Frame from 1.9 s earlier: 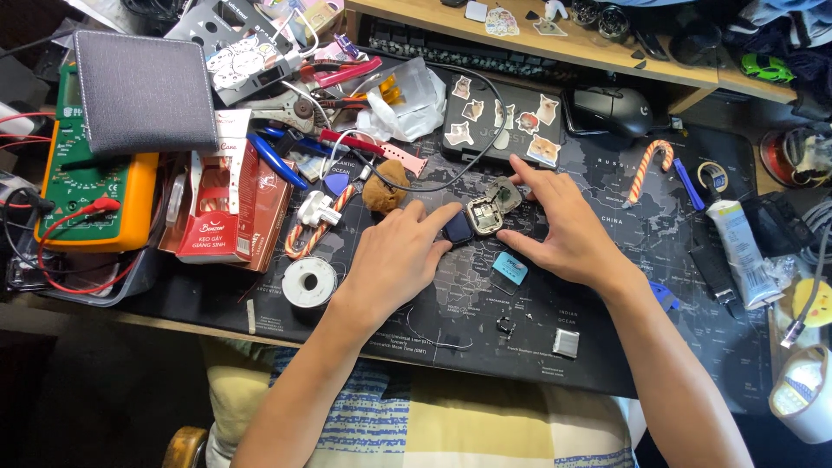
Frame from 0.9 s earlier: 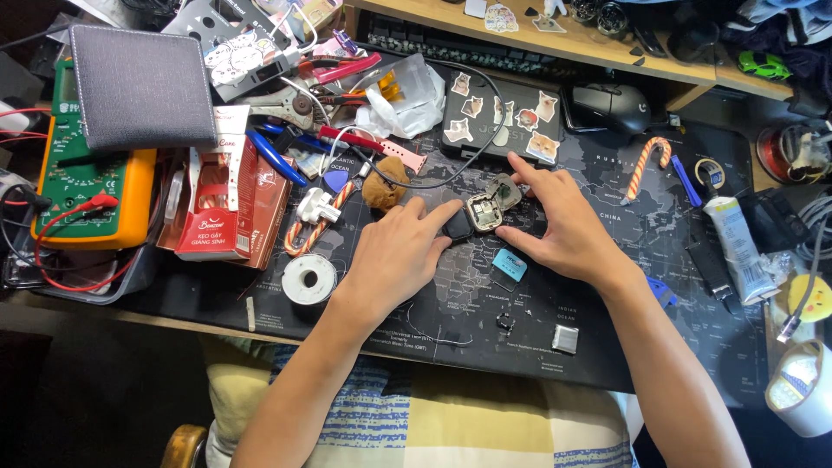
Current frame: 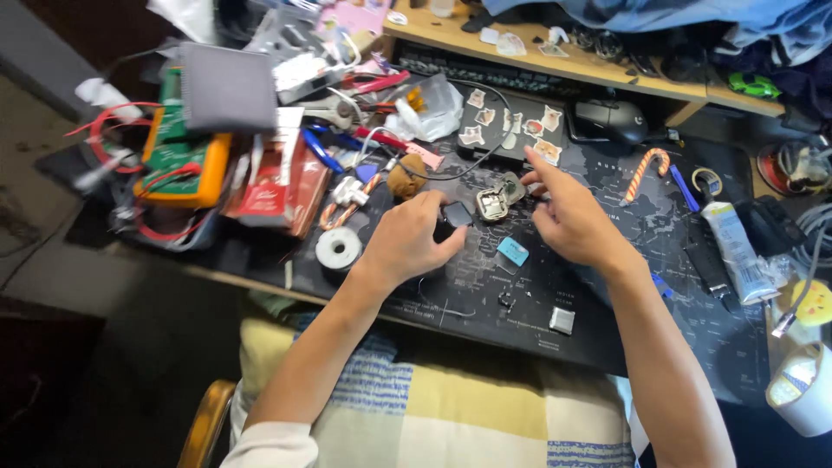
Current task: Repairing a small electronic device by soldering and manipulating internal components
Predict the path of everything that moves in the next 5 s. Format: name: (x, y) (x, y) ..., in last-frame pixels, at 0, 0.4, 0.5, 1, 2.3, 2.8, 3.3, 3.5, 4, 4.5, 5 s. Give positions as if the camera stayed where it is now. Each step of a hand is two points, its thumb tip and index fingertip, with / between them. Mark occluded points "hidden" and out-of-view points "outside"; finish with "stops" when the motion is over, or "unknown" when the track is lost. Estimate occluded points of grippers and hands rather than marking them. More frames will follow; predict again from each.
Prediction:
black smartwatch body: (455, 216) (451, 201) (450, 200) hidden (436, 242) (426, 244) (416, 238) (417, 237) (416, 236) (409, 234) (409, 236)
left hand: (465, 231)/(444, 204) (461, 216)/(443, 189) (457, 215)/(440, 188) (436, 196)/(429, 182) (430, 253)/(448, 204) (429, 254)/(438, 231) (423, 244)/(429, 238) (423, 241)/(427, 233) (421, 228)/(413, 225) (421, 238)/(410, 231) (414, 227)/(409, 231)
right hand: (538, 209)/(529, 148) (540, 208)/(529, 154) (539, 208)/(529, 157) (547, 212)/(535, 169) (423, 261)/(435, 221) (433, 265)/(446, 241) (432, 255)/(437, 239) (431, 254)/(442, 238) (424, 255)/(450, 241) (416, 251)/(441, 238) (417, 263)/(440, 247)

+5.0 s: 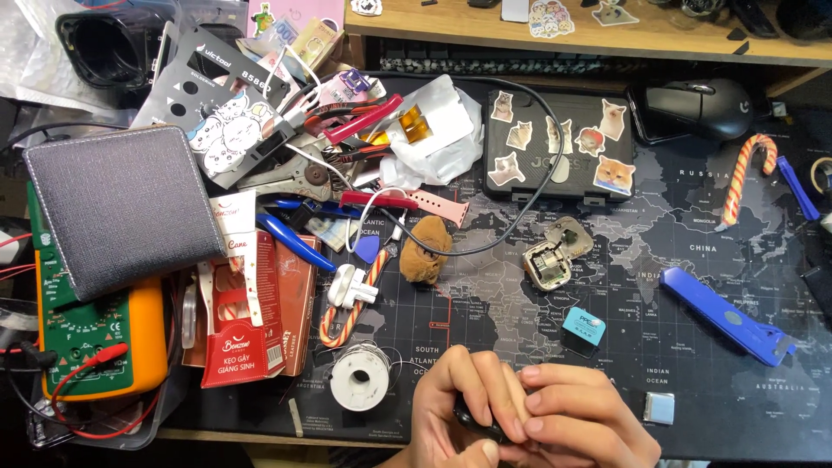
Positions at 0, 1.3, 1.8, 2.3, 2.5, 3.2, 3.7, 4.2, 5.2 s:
black smartwatch body: (478, 420) (506, 434) (514, 425) (525, 413) (524, 409) (524, 405) (524, 398) (457, 360) (410, 459)
left hand: (497, 442)/(479, 416) (514, 449)/(493, 428) (507, 431)/(499, 412) (508, 414)/(514, 402) (514, 410)/(517, 398) (514, 404)/(517, 397) (521, 398)/(524, 380) (484, 374)/(480, 353) (384, 451)/(421, 435)
right hand: (494, 445)/(525, 423) (522, 446)/(544, 427) (505, 429)/(554, 435) (521, 421)/(583, 445) (529, 416)/(572, 450) (527, 414)/(573, 439) (549, 433)/(590, 422) outside (577, 364)/(587, 326)

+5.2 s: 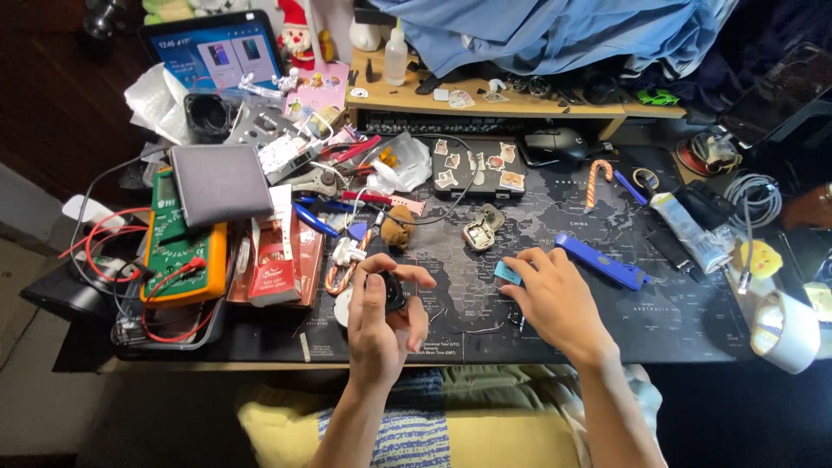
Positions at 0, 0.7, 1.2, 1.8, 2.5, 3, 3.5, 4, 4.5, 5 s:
black smartwatch body: (391, 291) hidden hidden (434, 287) stops
small teal pry card: (507, 272) (589, 250) (579, 279) stops
small silver battery: (571, 323) (571, 323) (571, 323) (568, 324) (565, 322) (570, 326) (569, 330) (560, 326) (557, 332) (555, 333)
tiny black circuit piece with wires: (516, 320) (516, 320) (516, 320) (526, 315) (539, 308) (545, 317) (550, 332) (549, 337) (546, 338) (543, 340)
left hand: (376, 277)/(397, 274) (445, 270)/(458, 276) (461, 270)/(458, 270) (518, 318)/(523, 305) (537, 303)/(539, 308) (542, 312)/(545, 312) (552, 330)/(543, 325) (553, 329)/(548, 315) (553, 324)/(555, 308) (547, 324)/(548, 307)
right hand: (505, 287)/(506, 261) (581, 258)/(577, 228) (593, 293)/(590, 268) (576, 326)/(576, 304) (574, 325)/(575, 304) (577, 324)/(578, 312) (583, 327)/(577, 323) (568, 329)/(565, 326) (564, 332)/(564, 332) (554, 342)/(560, 329)

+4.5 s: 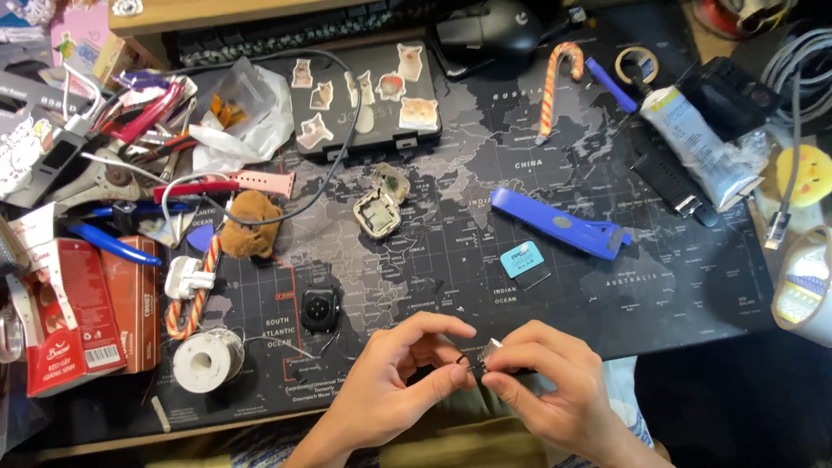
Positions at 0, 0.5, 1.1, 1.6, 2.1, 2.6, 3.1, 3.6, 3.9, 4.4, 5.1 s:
small silver battery: (491, 350) (490, 346) (485, 353) (497, 346) (502, 353) (515, 376) (510, 374) (511, 382) (494, 375) (483, 370) (484, 359)
tiny black circuit piece with wires: (473, 367) (469, 367) (470, 372) (480, 371) (479, 373) (463, 374) (469, 374) (471, 381) (460, 369) (461, 361) (457, 358)
left hand: (468, 370)/(474, 339) (459, 370)/(465, 337) (459, 373)/(465, 311) (471, 373)/(458, 356) (467, 365)/(463, 370) (450, 367)/(452, 368) (455, 370)/(459, 372) (451, 372)/(456, 374) (454, 372)/(448, 381) (444, 360)/(430, 367) (447, 363)/(440, 369)
right hand: (487, 375)/(491, 367) (477, 384)/(487, 359) (470, 391)/(482, 359) (480, 385)/(495, 354) (486, 384)/(503, 361) (519, 384)/(528, 382) (519, 376)/(521, 381) (503, 387)/(514, 369) (490, 388)/(501, 369) (485, 383)/(496, 369) (482, 377)/(495, 360)

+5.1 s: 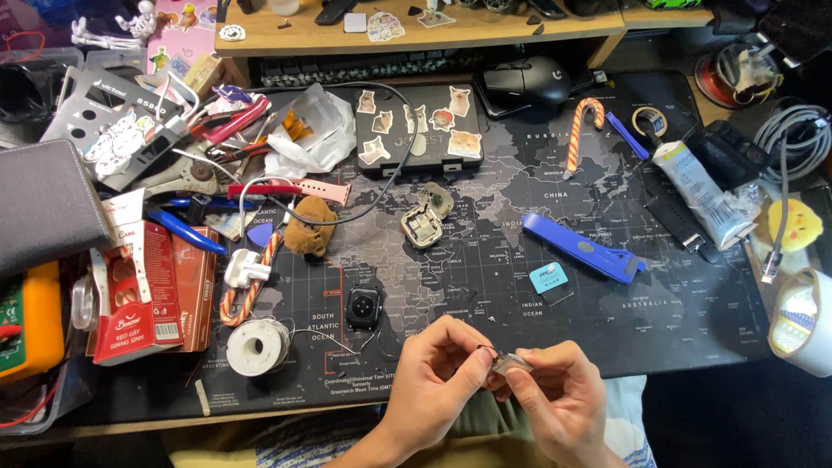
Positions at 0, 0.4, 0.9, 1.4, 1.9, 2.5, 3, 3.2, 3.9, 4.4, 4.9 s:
small silver battery: (512, 363) (512, 363) (513, 365) (514, 364) (514, 366) (515, 366) (514, 366) (515, 366) (518, 365) (525, 365) (516, 389)
tiny black circuit piece with wires: (495, 354) (494, 353) (493, 354) (493, 355) (493, 355) (493, 355) (492, 355) (493, 355) (487, 349) (476, 336) (467, 323)
left hand: (490, 355)/(482, 360) (491, 355)/(483, 361) (492, 357)/(483, 363) (493, 357)/(483, 365) (494, 358)/(481, 366) (496, 358)/(482, 365) (495, 358)/(481, 366) (495, 358)/(482, 367) (487, 350)/(479, 357) (467, 333)/(455, 333) (502, 386)/(515, 373)
right hand: (513, 377)/(524, 363) (514, 372)/(523, 359) (514, 374)/(524, 361) (514, 375)/(525, 362) (513, 372)/(524, 361) (514, 373)/(524, 362) (513, 373)/(523, 362) (513, 373)/(524, 362) (521, 370)/(527, 357) (528, 373)/(546, 367) (513, 388)/(524, 381)

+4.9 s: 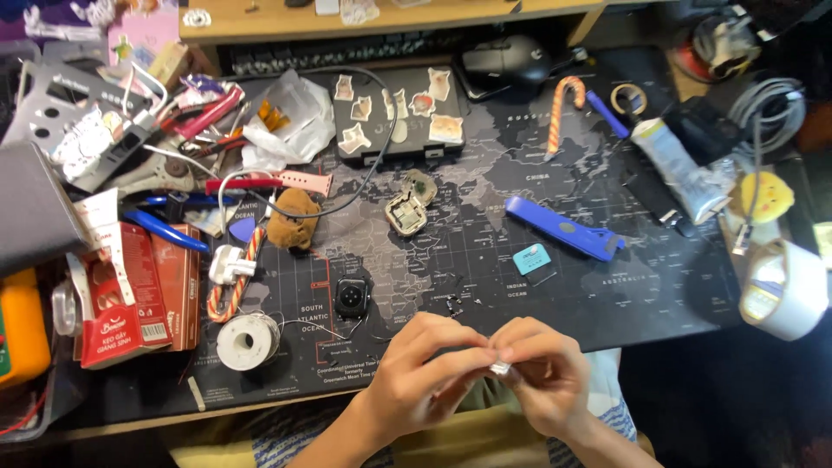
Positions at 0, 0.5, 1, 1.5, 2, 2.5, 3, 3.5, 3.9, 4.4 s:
small silver battery: (499, 368) (297, 388) (8, 417) outside (86, 366) (39, 365) hidden hidden hidden hidden
blue-handled flush cutters: (162, 224) (162, 224) (162, 224) (168, 215) (143, 196) (125, 150) (124, 14) (292, 203) (281, 266) (291, 273)
red candy cane box: (120, 291) (120, 291) (120, 291) (120, 291) (120, 291) (120, 291) (120, 298) (121, 304) (121, 309) (73, 319)
left hand: (485, 367)/(497, 354) (270, 356)/(273, 340) outside/(1, 405) outside/(4, 380) (83, 375)/(107, 347) (52, 372)/(71, 352) (124, 245)/(127, 233) (193, 208)/(148, 202) (119, 196)/(104, 193) (4, 187)/(25, 197)
right hand: (497, 367)/(507, 360) (498, 322)/(495, 318) (233, 296)/(210, 292) (170, 207)/(140, 199) (142, 185)/(134, 178) (154, 158)/(132, 148) (194, 32)/(180, 6) (327, 232)/(308, 232) (326, 298)/(296, 299) (297, 288)/(268, 255)

